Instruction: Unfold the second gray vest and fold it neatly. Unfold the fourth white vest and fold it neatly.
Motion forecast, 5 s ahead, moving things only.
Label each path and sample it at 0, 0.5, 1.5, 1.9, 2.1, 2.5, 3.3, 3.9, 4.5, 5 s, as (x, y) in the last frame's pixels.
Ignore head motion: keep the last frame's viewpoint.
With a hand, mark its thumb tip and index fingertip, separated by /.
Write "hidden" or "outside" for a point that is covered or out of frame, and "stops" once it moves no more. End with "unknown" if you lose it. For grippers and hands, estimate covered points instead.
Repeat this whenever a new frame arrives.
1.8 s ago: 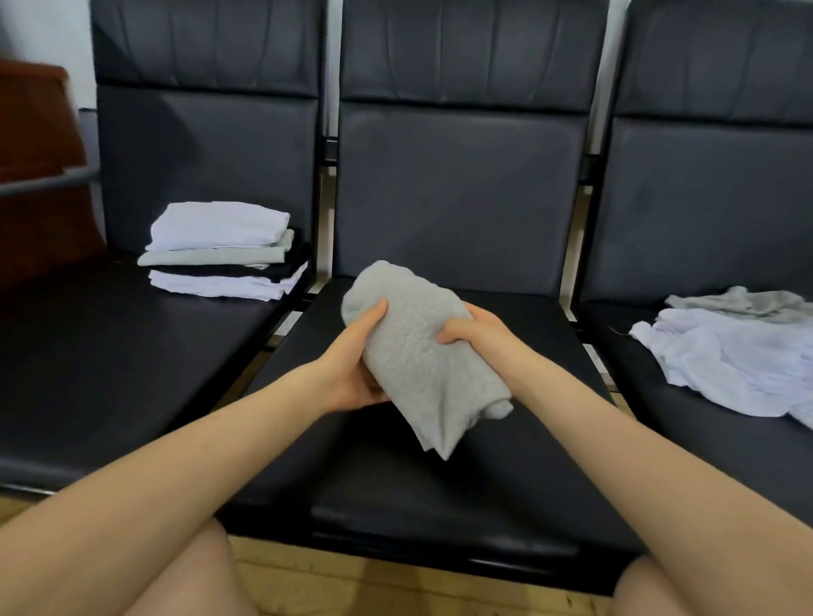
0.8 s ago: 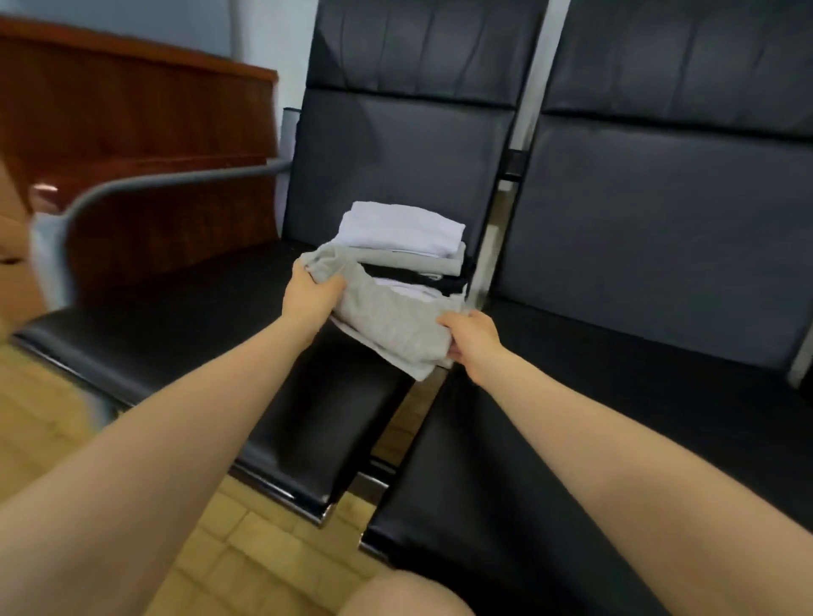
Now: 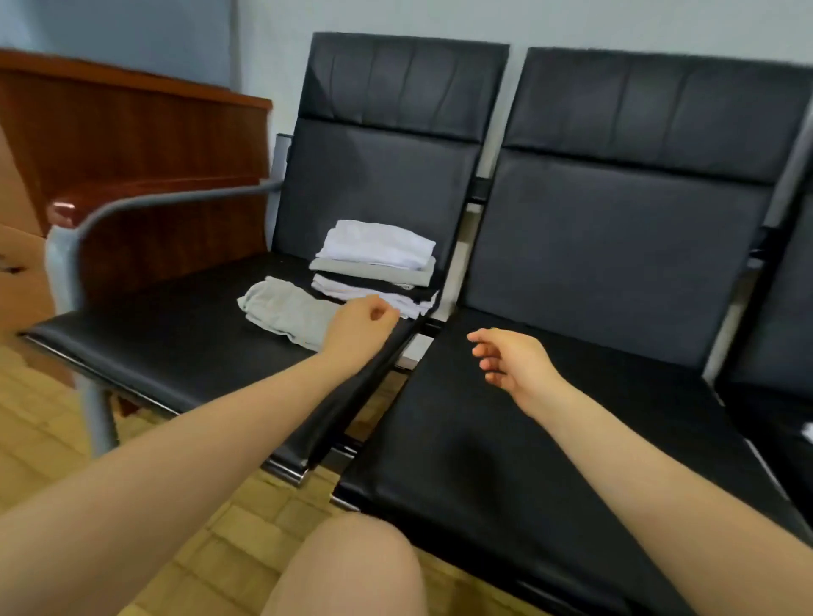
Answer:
white vest: outside outside outside outside outside outside (556, 405) (598, 399) (561, 454) (559, 469)
left hand: (394, 308)/(392, 324) outside outside outside unknown
right hand: (476, 339)/(469, 342) outside outside unknown

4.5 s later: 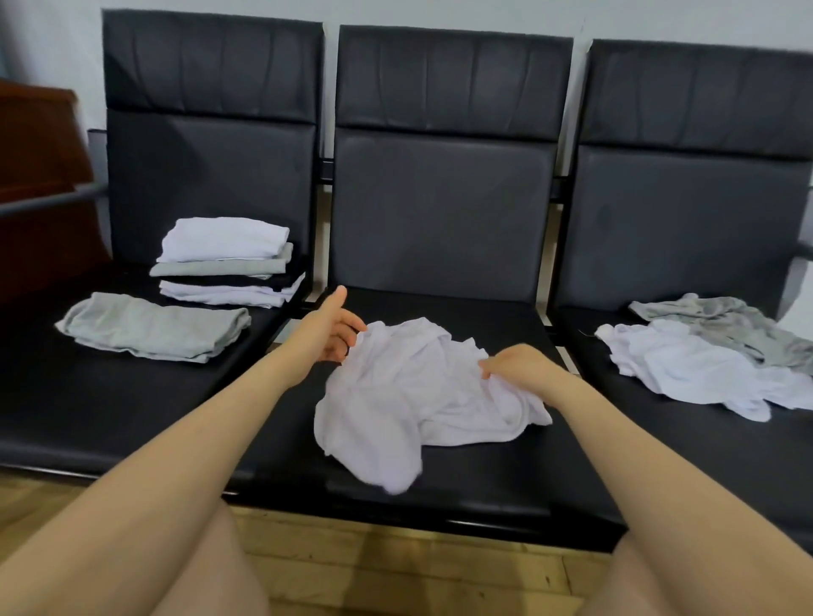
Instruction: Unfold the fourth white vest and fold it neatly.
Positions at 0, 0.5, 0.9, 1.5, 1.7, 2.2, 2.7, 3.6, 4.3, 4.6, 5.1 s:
white vest: (413, 396) (421, 403) (426, 355) (442, 359) (438, 363) (452, 369) (455, 363) (420, 384) (428, 374) (439, 380) (443, 379)
left hand: (346, 288)/(364, 333) (416, 350)/(400, 354) (354, 269)/(356, 281) (354, 288)/(371, 293) (356, 304)/(366, 316) (415, 349)/(415, 333) (378, 319)/(379, 330) (359, 350)/(352, 362) (318, 302)/(323, 296) (438, 342)/(415, 367) (447, 348)/(446, 344)
right hand: (482, 364)/(487, 380) (461, 351)/(478, 347) (507, 318)/(507, 327) (382, 358)/(391, 353) (389, 349)/(393, 363) (494, 318)/(496, 332) (523, 315)/(522, 322) (430, 334)/(432, 347) (509, 309)/(508, 318) (505, 345)/(509, 363) (500, 333)/(499, 355)

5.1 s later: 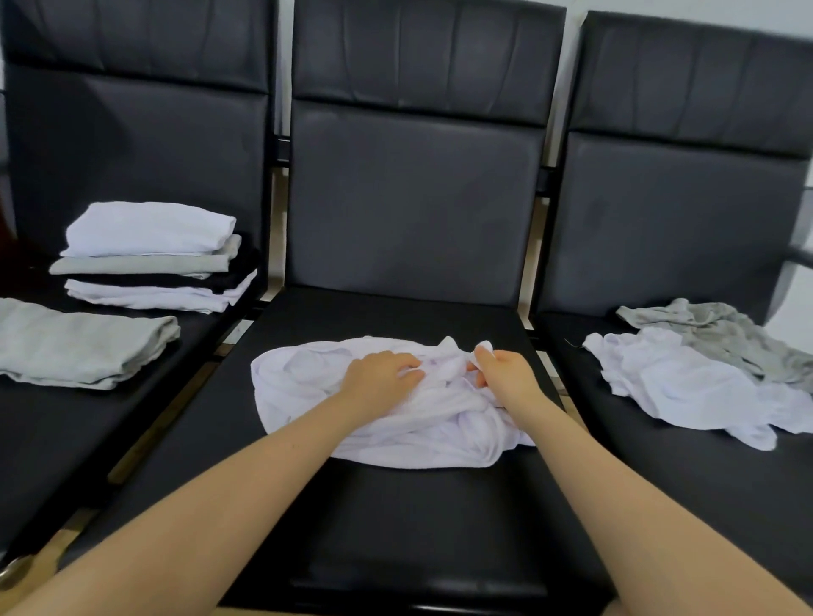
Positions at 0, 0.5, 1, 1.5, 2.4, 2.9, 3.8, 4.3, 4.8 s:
white vest: (413, 409) (408, 404) (401, 404) (399, 402) (399, 390) (483, 146) (401, 397) (393, 403) (392, 442)
left hand: (418, 366)/(417, 359) (376, 328)/(387, 335) (346, 308)/(341, 296) (310, 331)/(298, 311) (326, 207)/(346, 234) unknown
right hand: (481, 349)/(479, 376) (480, 351)/(465, 371) (470, 322)/(450, 346) (497, 352)/(495, 350) (525, 222)/(507, 231) unknown

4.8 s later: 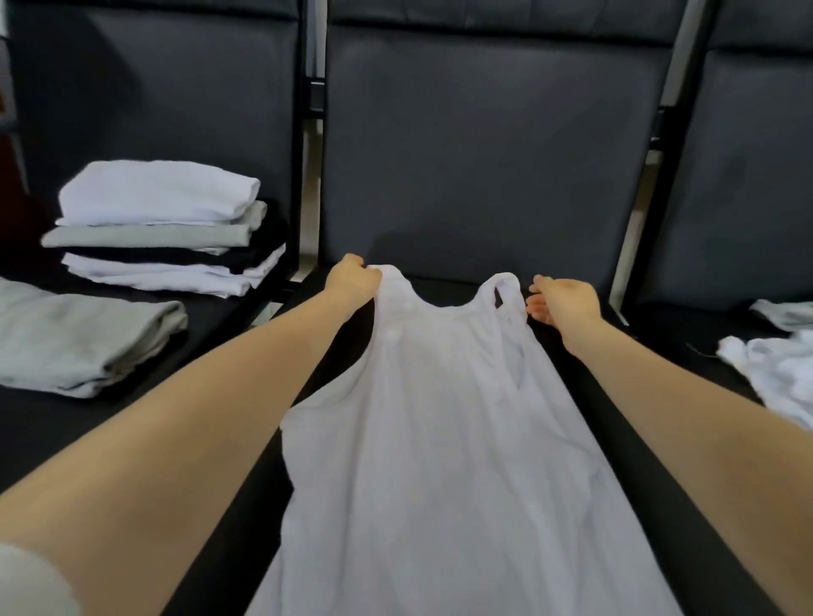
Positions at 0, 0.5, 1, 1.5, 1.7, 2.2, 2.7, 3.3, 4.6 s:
white vest: (447, 464) (451, 544) (460, 558) (457, 552) (459, 556) (462, 504) (458, 500) (461, 482) (463, 559)
left hand: (371, 273)/(360, 264) (361, 374)/(323, 392) (362, 425)/(358, 410) (375, 395)/(337, 401) (370, 386)/(335, 397) (367, 259)/(351, 289) (384, 298)/(362, 322) (316, 252)/(321, 273) (335, 520)/(285, 567)
right hand: (537, 279)/(529, 293) (489, 405)/(516, 411) (511, 430)/(529, 417) (501, 417)/(536, 415) (511, 420)/(524, 424) (550, 277)/(567, 292) (513, 317)/(529, 341) (590, 310)/(599, 327) (628, 608)/outside

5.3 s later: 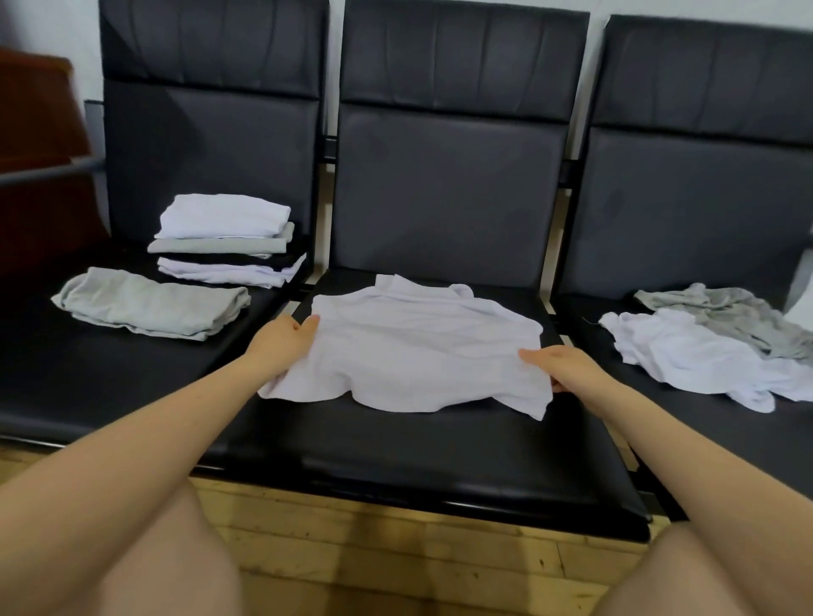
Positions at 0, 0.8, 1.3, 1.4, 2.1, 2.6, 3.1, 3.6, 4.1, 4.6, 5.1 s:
white vest: (419, 349) (431, 331) (433, 351) (433, 358) (429, 425) (427, 412) (427, 435) (421, 399) (430, 382) (425, 331) (429, 355)
left hand: (314, 315)/(298, 350) (270, 288)/(279, 284) (263, 308)/(266, 324) (270, 310)/(275, 328) (275, 424)/(250, 465) (322, 341)/(320, 356) (308, 392)/(300, 393) (372, 279)/(364, 305) (386, 285)/(384, 295) (381, 196)/(391, 195) (386, 256)/(395, 247)
right hand: (518, 355)/(526, 370) (599, 311)/(604, 318) (605, 349)/(609, 352) (596, 351)/(596, 352) (578, 456)/(609, 489) (530, 378)/(539, 394) (539, 411)/(547, 411) (482, 293)/(488, 310) (463, 285)/(465, 294) (496, 223)/(494, 220) (479, 273)/(487, 263)

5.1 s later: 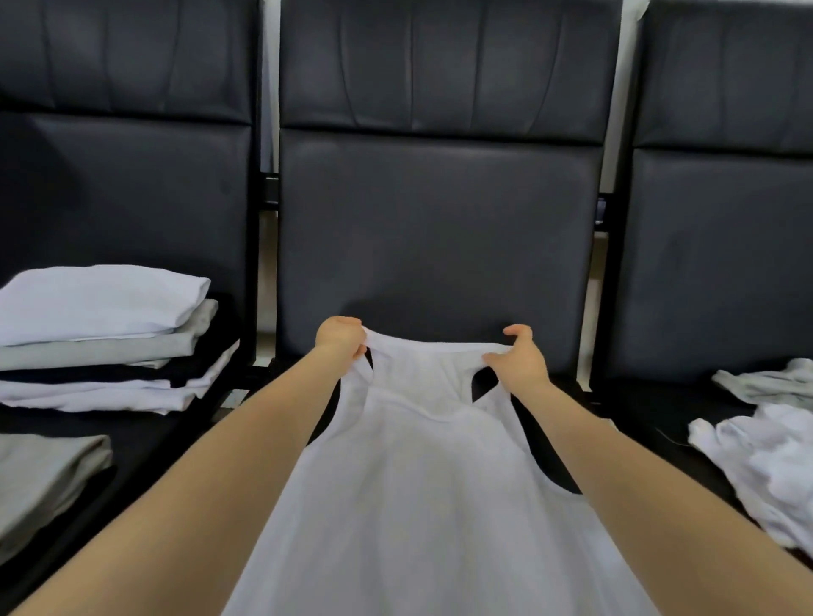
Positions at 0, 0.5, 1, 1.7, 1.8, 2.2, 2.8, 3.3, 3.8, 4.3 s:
white vest: (426, 502) (415, 483) outside outside outside outside outside (418, 606) outside outside
left hand: (355, 339)/(367, 326) (355, 264)/(358, 267) (279, 335)/(305, 328) (297, 537)/(268, 607) (312, 487)/(294, 519) (355, 485)/(319, 443) (344, 440)/(322, 449) (357, 377)/(342, 354) (438, 574)/(444, 585) outside
right hand: (491, 358)/(501, 341) (513, 293)/(508, 301) (593, 354)/(597, 360) (550, 491)/(548, 531) (534, 465)/(537, 482) (495, 501)/(528, 469) (502, 455)/(517, 474) (511, 388)/(519, 374) (552, 533)/(541, 541) outside

